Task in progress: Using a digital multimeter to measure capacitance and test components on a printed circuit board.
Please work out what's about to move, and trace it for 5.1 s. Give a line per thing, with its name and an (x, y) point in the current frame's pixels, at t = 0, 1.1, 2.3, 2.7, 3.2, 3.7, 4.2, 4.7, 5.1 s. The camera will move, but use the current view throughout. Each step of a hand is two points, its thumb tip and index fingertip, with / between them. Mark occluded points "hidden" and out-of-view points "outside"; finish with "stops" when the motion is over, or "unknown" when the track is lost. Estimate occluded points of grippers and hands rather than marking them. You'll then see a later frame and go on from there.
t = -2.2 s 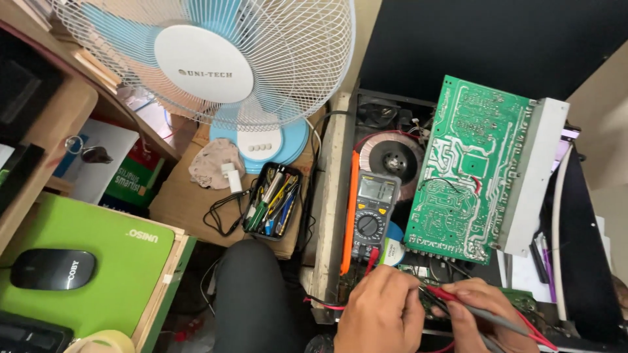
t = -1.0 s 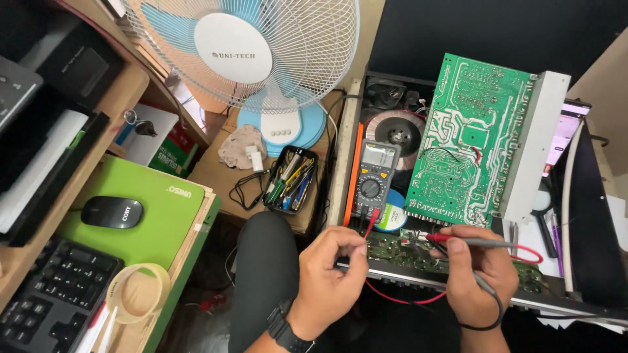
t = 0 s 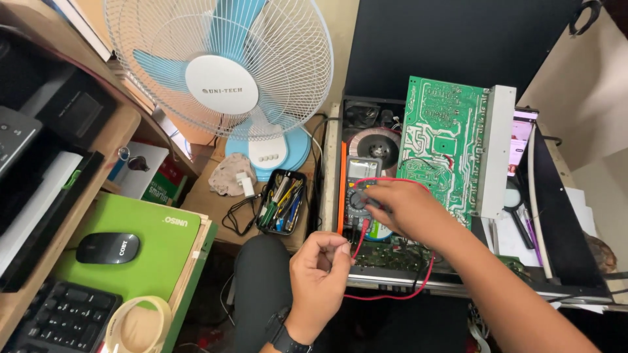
red and black multimeter test probes: (375, 199) (379, 187) (456, 253) (475, 256) (470, 258) (466, 253) (455, 243) stops
small electronic component: (347, 244) (346, 246) (419, 244) (437, 258) (430, 252) (424, 247) (418, 243) (416, 242) (398, 231)
left hand: (345, 246)/(347, 248) (344, 249)/(343, 248) (413, 245)/(416, 243) (435, 261)/(434, 256) (426, 255)/(426, 250) (420, 246)/(417, 244) (414, 243)/(414, 241) (413, 241)/(413, 238) (393, 231)/(394, 226)
right hand: (368, 208)/(368, 204) (374, 195)/(366, 209) (435, 254)/(427, 247) (464, 255)/(466, 235) (454, 260)/(464, 242) (457, 256)/(459, 237) (446, 246)/(451, 234) (445, 243)/(447, 230) (446, 246)/(449, 237)

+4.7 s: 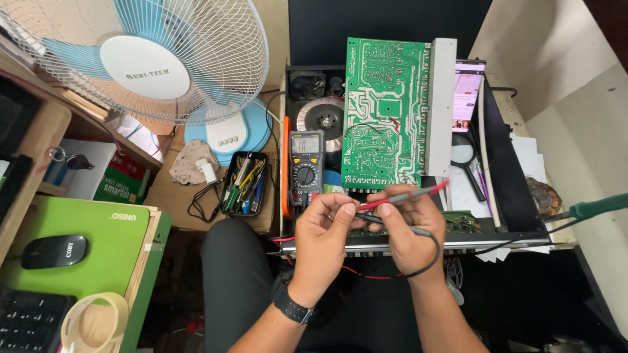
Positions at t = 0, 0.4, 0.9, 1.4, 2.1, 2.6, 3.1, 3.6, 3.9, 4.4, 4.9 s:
red and black multimeter test probes: (392, 203) (393, 207) (387, 216) (382, 218) (384, 215) (383, 214) (387, 214) (383, 220) stops
small electronic component: (355, 206) (339, 197) (346, 199) (348, 200) (350, 200) (350, 200) (346, 198) (340, 197) (343, 194) (346, 195) (349, 197)
left hand: (352, 206)/(353, 203) (334, 198)/(335, 193) (339, 201)/(343, 196) (341, 201)/(346, 197) (343, 203)/(347, 200) (343, 204)/(348, 201) (339, 204)/(344, 200) (333, 197)/(339, 193) (335, 191)/(340, 196) (341, 191)/(347, 199) (342, 194)/(347, 202)
right hand: (384, 204)/(386, 190) (384, 206)/(388, 197) (375, 211)/(380, 204) (371, 212)/(376, 206) (373, 212)/(376, 205) (373, 213)/(377, 206) (376, 212)/(380, 204) (373, 216)/(378, 212) (370, 215)/(376, 211) stops

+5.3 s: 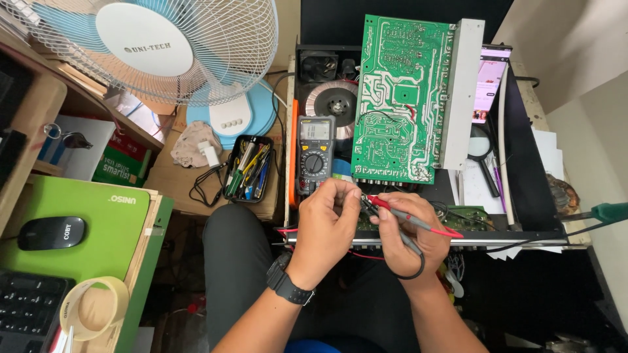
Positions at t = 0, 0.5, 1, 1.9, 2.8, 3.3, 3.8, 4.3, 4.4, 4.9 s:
red and black multimeter test probes: (395, 214) (395, 213) (402, 213) (390, 213) (383, 211) (396, 207) (399, 208) (404, 207) (402, 208) (399, 210)
right hand: (384, 208)/(391, 204) (384, 208)/(390, 202) (388, 211)/(393, 203) (375, 205)/(381, 194) (371, 204)/(369, 193) (382, 201)/(384, 193) (385, 201)/(387, 192) (391, 203)/(395, 194) (390, 204)/(395, 194) (386, 206)/(390, 195)

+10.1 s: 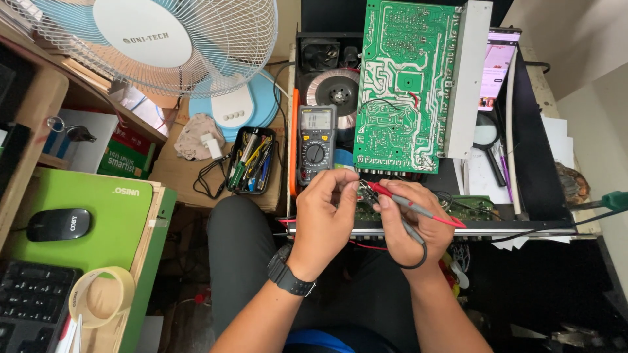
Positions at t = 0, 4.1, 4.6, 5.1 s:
red and black multimeter test probes: (397, 202) (438, 206) hidden hidden
small electronic component: (359, 180) (342, 181) (349, 185) (348, 183)
left hand: (353, 181)/(357, 176) (338, 185)/(342, 183) stops
right hand: (385, 196)/(390, 185) (442, 200)/(421, 192) unknown

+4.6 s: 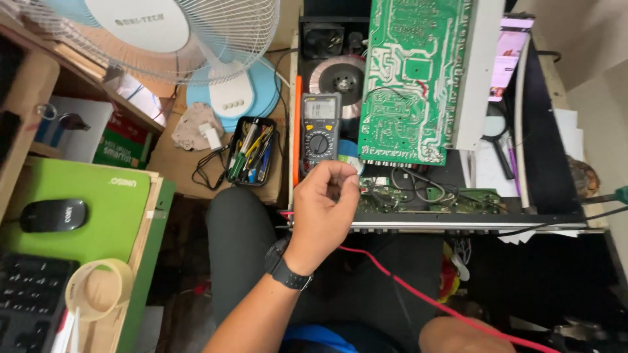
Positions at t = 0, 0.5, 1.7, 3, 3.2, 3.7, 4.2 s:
red and black multimeter test probes: hidden hidden (436, 185) (426, 206) (424, 201) (415, 195) (428, 192)
small electronic component: (357, 176) (356, 174) hidden hidden hidden (383, 226) (378, 195)
left hand: (351, 179)/(354, 176) (350, 178)/(352, 174) (388, 201)/(386, 196) (385, 208)/(383, 197) (386, 214)/(382, 212) (380, 227)/(384, 228) (371, 197)/(379, 193)

